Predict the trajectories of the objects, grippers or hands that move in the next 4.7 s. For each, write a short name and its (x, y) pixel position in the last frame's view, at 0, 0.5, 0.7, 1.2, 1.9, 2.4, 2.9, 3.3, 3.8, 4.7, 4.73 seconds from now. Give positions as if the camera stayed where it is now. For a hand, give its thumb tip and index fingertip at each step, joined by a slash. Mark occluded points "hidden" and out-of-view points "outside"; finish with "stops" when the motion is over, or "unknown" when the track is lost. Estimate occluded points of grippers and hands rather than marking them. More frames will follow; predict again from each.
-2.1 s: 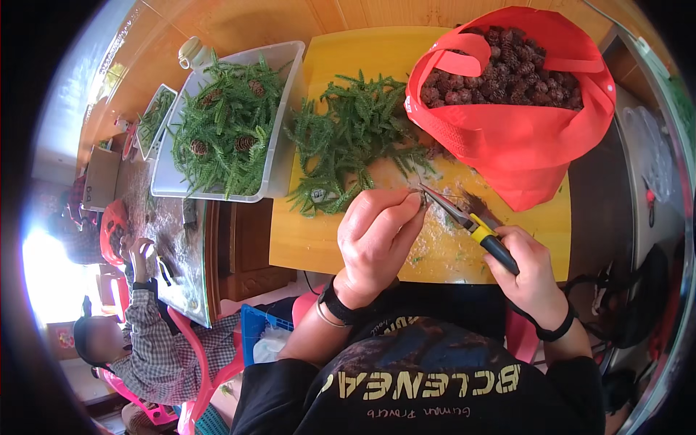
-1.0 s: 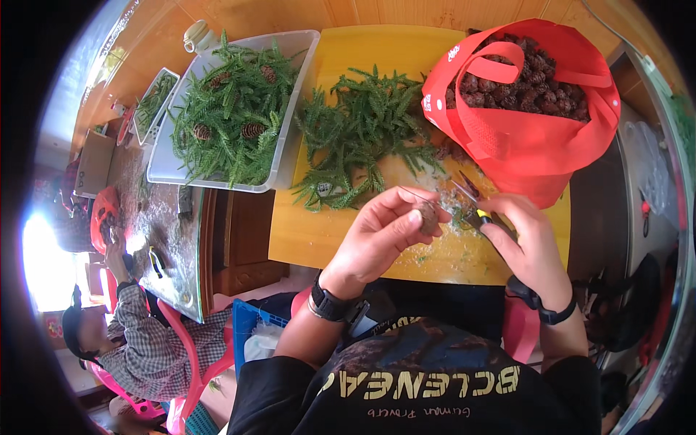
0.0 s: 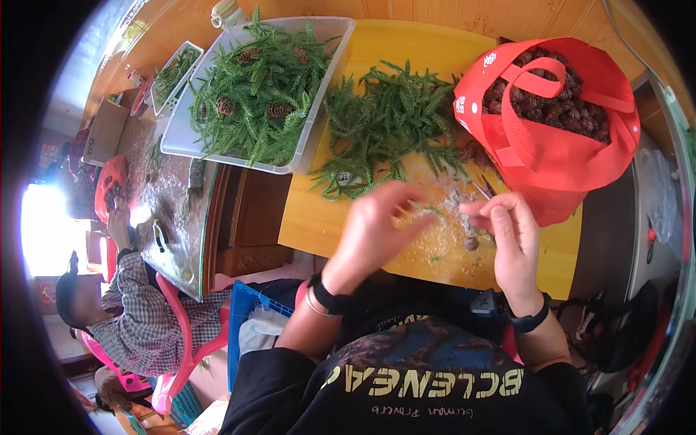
small brown pine cone: (471, 243) (473, 243) (476, 240) (477, 240) (477, 229) (490, 225) (492, 224) (504, 219) (502, 223) (502, 234) (503, 233)
green artificial pine sprig: (375, 166) (375, 166) (375, 166) (383, 161) (382, 129) (451, 187) (456, 210) (464, 205) (466, 212) stops
left hand: (428, 221)/(422, 199) (381, 192)/(377, 180) (387, 194)/(390, 177) (402, 182)/(383, 174) (369, 150)/(377, 140) (406, 199)/(423, 186) (442, 237)/(451, 203) (432, 210)/(447, 191) (442, 224)/(450, 192) (443, 219)/(419, 197) (443, 219)/(421, 200)
right hand: (494, 209)/(482, 210) (494, 223)/(495, 216) (476, 250)/(481, 237) (472, 247)/(482, 226) (487, 220)/(480, 217) (485, 212)/(477, 199) (476, 216)/(467, 189) (487, 211)/(482, 188) (477, 216)/(483, 203) (474, 226)/(482, 206) (475, 225)/(484, 205)

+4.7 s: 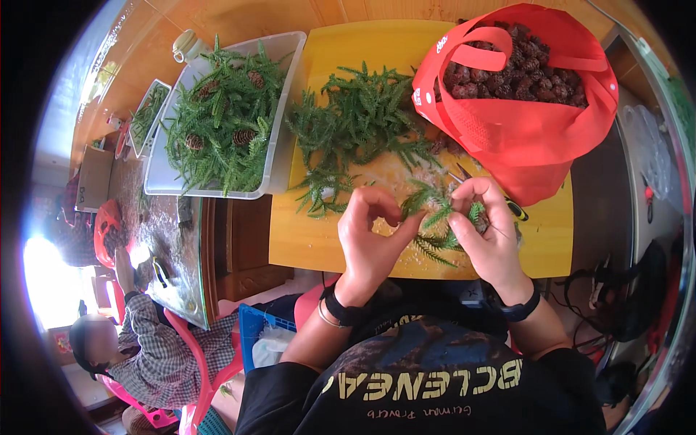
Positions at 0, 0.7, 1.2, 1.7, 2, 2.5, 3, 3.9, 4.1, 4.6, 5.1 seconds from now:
small brown pine cone: (480, 223) (480, 223) (481, 218) (476, 228) (474, 245) (488, 235) (485, 228) (443, 227) (441, 223) (432, 221) (430, 226)
green artificial pine sprig: (436, 214) (440, 212) (439, 216) (432, 216) (420, 218) (414, 212) (406, 206) (412, 217) (412, 217) (416, 221) (415, 226)
left hand: (418, 217)/(392, 202) (444, 239)/(438, 208) (437, 236)/(440, 214) (431, 240)/(421, 187) (430, 243)/(424, 193) (404, 207)/(410, 185) (391, 197)/(396, 181) (421, 224)/(405, 205) (423, 226)/(408, 208) (420, 235)/(421, 224) (424, 250)/(426, 242)
right hand: (451, 219)/(456, 197) (448, 215)/(455, 184) (450, 218)/(452, 190) (443, 230)/(447, 218) (446, 254)/(436, 230) (463, 237)/(462, 217) (474, 243)/(465, 200) (445, 242)/(462, 200) (442, 237)/(464, 187) (440, 233)/(442, 206) (438, 238)/(443, 214)

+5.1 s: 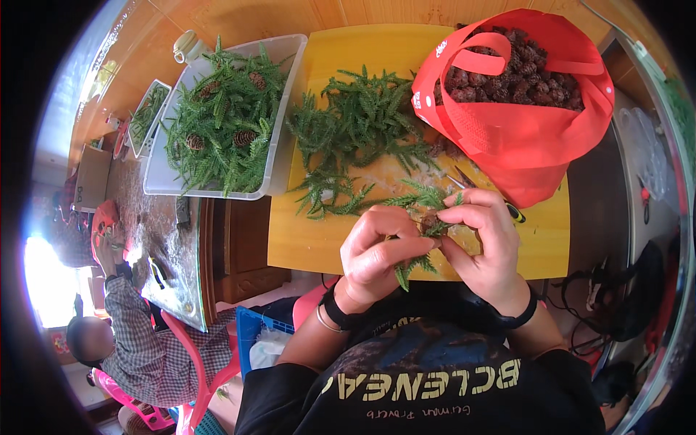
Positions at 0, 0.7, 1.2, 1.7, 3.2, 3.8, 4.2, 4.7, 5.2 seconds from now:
green artificial pine sprig: (419, 226) (418, 227) (423, 228) (434, 242) (439, 244) (434, 236) (440, 240) (445, 242) (447, 256)
left hand: (427, 250)/(430, 242) (437, 231)/(423, 217) (436, 235)/(422, 221) (443, 244)/(438, 231) (457, 248)/(442, 227) (449, 241)/(438, 221) (448, 252)/(437, 222) (450, 256)/(438, 228) (455, 270)/(451, 243)
right hand: (440, 239)/(445, 215) (446, 233)/(452, 203) (449, 233)/(463, 194) (456, 241)/(441, 193) (467, 228)/(470, 219) (460, 230)/(473, 218) (466, 243)/(464, 229) (466, 244)/(465, 227) (461, 257)/(469, 228)

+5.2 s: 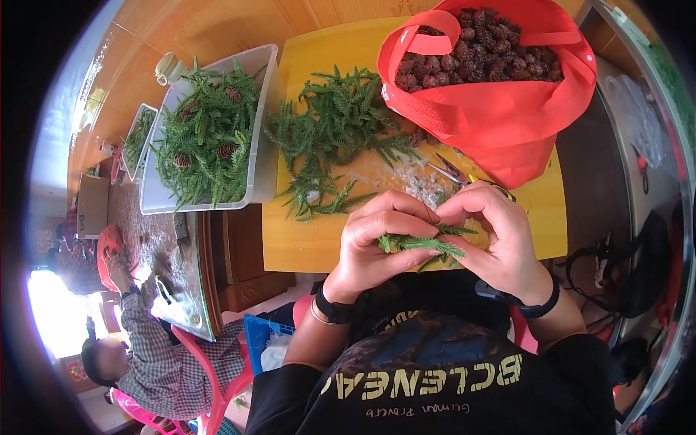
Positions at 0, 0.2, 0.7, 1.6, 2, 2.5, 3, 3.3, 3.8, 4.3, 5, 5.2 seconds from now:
yellow and black needle-nose pliers: (471, 183) (471, 183) (471, 183) (484, 188) (480, 224) (467, 239) (470, 238) (475, 229) (469, 214) (486, 181) (449, 167) (449, 167)
small brown pine cone: hidden hidden hidden (399, 255) (388, 255) (386, 266) (388, 264) (396, 246) (389, 233) (383, 220) (397, 248) (412, 259)
green artificial pine sprig: (425, 243) (427, 245) (424, 241) (403, 254) (391, 257) (387, 266) (390, 266) (399, 244) (379, 206) (383, 220) (397, 247) (407, 260)
left hand: (436, 256)/(427, 229) (432, 256)/(425, 237) (435, 247)/(421, 235) (392, 250)/(385, 234) (383, 255)/(373, 234) (379, 269)/(378, 243) (388, 259)/(375, 245) (393, 246)/(379, 233) (393, 217)/(399, 202) (374, 217)/(362, 207) (394, 245)/(377, 229) (405, 262)/(395, 247)
right hand: (441, 242)/(443, 211) (441, 244)/(445, 215) (446, 245)/(451, 225) (495, 213)/(503, 194) (503, 253)/(511, 242) (483, 260)/(486, 244) (486, 256)/(494, 242) (490, 248)/(507, 241) (487, 239)/(504, 237) (495, 208)/(502, 195) (478, 222)/(477, 198) (432, 259)/(425, 222)

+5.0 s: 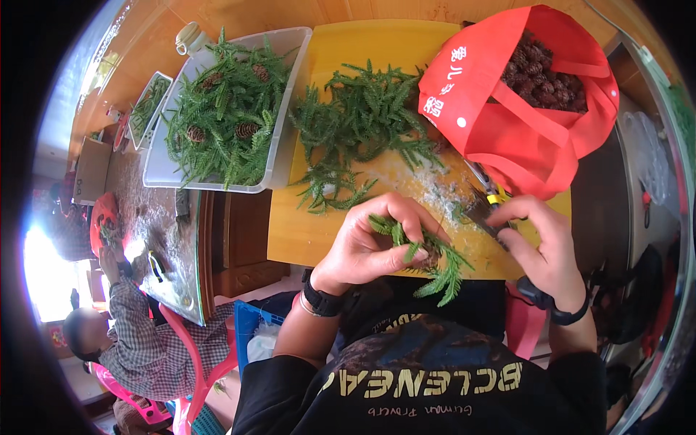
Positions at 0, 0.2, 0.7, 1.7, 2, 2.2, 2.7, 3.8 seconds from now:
small brown pine cone: (426, 257) (439, 269) hidden hidden (446, 272) (443, 285) (461, 271) (448, 286)
green artificial pine sprig: (426, 256) (435, 270) (441, 266) (443, 264) (442, 275) (443, 287) (452, 273) (450, 288)
left hand: (425, 253)/(407, 235) (432, 271)/(423, 255) (438, 276)/(435, 255) (438, 268)/(437, 255) (439, 271)/(432, 254) (440, 280)/(442, 262) (442, 271)/(443, 259) (448, 285)/(446, 267)
right hand: (499, 238)/(501, 214) (461, 272)/(457, 234) (460, 259)/(470, 239) (468, 252)/(478, 234) (476, 259)/(477, 229) (473, 271)/(474, 247) (481, 252)/(489, 228) (483, 263)/(498, 246)

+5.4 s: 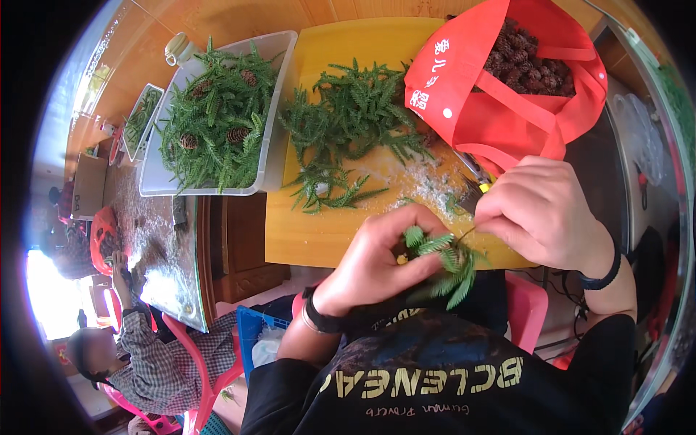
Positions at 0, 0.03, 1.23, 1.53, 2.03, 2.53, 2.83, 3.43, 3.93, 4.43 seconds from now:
small brown pine cone: hidden hidden hidden hidden (434, 246) (426, 249) (411, 236) (410, 233) (414, 240) (415, 239)
green artificial pine sprig: (446, 261) (444, 257) (455, 257) (447, 250) (437, 249) (430, 250) (416, 238) (415, 230) (420, 238) (421, 239)
left hand: (443, 265)/(435, 246) (444, 262)/(438, 243) (445, 260)/(446, 243) (438, 251)/(435, 239) (435, 240)/(427, 202) (419, 238)/(415, 210) (391, 213)/(396, 196) (409, 229)/(405, 202) (408, 230)/(411, 214) (411, 228)/(416, 211)
right hand: (481, 233)/(493, 218) (482, 229)/(494, 214) (485, 220)/(491, 210) (485, 216)/(482, 199) (501, 210)/(504, 208) (496, 210)/(504, 192) (512, 194)/(509, 189) (516, 189)/(508, 181) (503, 207)/(495, 206) (494, 209)/(485, 206)

